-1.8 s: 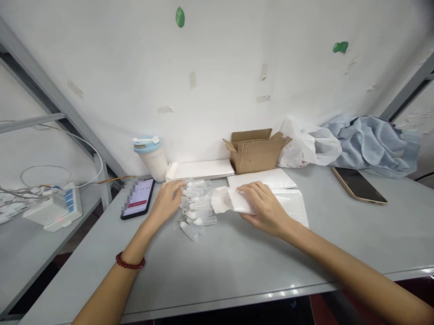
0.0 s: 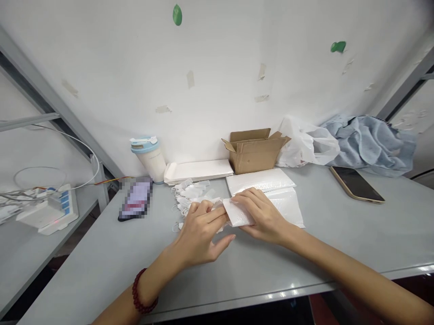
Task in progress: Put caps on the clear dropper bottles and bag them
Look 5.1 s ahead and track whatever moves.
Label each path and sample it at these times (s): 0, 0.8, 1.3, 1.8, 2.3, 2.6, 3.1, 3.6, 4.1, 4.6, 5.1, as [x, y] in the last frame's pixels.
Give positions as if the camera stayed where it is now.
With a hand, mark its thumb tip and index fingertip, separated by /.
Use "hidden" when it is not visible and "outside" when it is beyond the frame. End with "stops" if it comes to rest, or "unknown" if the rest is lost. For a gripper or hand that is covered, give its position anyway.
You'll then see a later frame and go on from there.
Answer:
left hand: [232, 234]/[231, 221] [217, 216]/[229, 212] [218, 221]/[225, 222] [208, 214]/[225, 215] [215, 218]/[229, 220] [222, 223]/[227, 225] [220, 225]/[226, 227] [222, 225]/[227, 227] [222, 234]/[225, 236] [215, 218]/[225, 222] [217, 215]/[222, 214]
right hand: [238, 218]/[231, 203] [239, 214]/[233, 198] [240, 218]/[231, 202] [240, 217]/[232, 193] [246, 208]/[232, 195] [246, 209]/[232, 197] [246, 209]/[233, 198] [245, 210]/[232, 199] [242, 214]/[229, 205] [245, 209]/[231, 203] [245, 213]/[231, 205]

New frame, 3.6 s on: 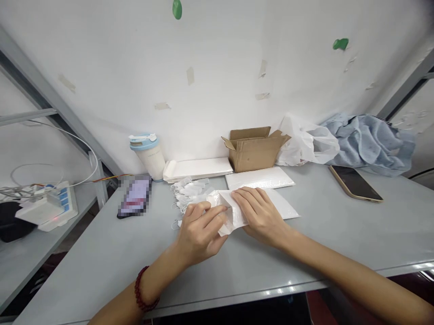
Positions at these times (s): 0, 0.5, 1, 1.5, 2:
left hand: [221, 223]/[226, 224] [220, 231]/[223, 233] [214, 215]/[224, 220] [216, 212]/[221, 211] [224, 224]/[235, 222]
right hand: [244, 208]/[231, 197] [240, 212]/[228, 203] [244, 207]/[230, 201] [244, 211]/[229, 203] [245, 218]/[231, 207]

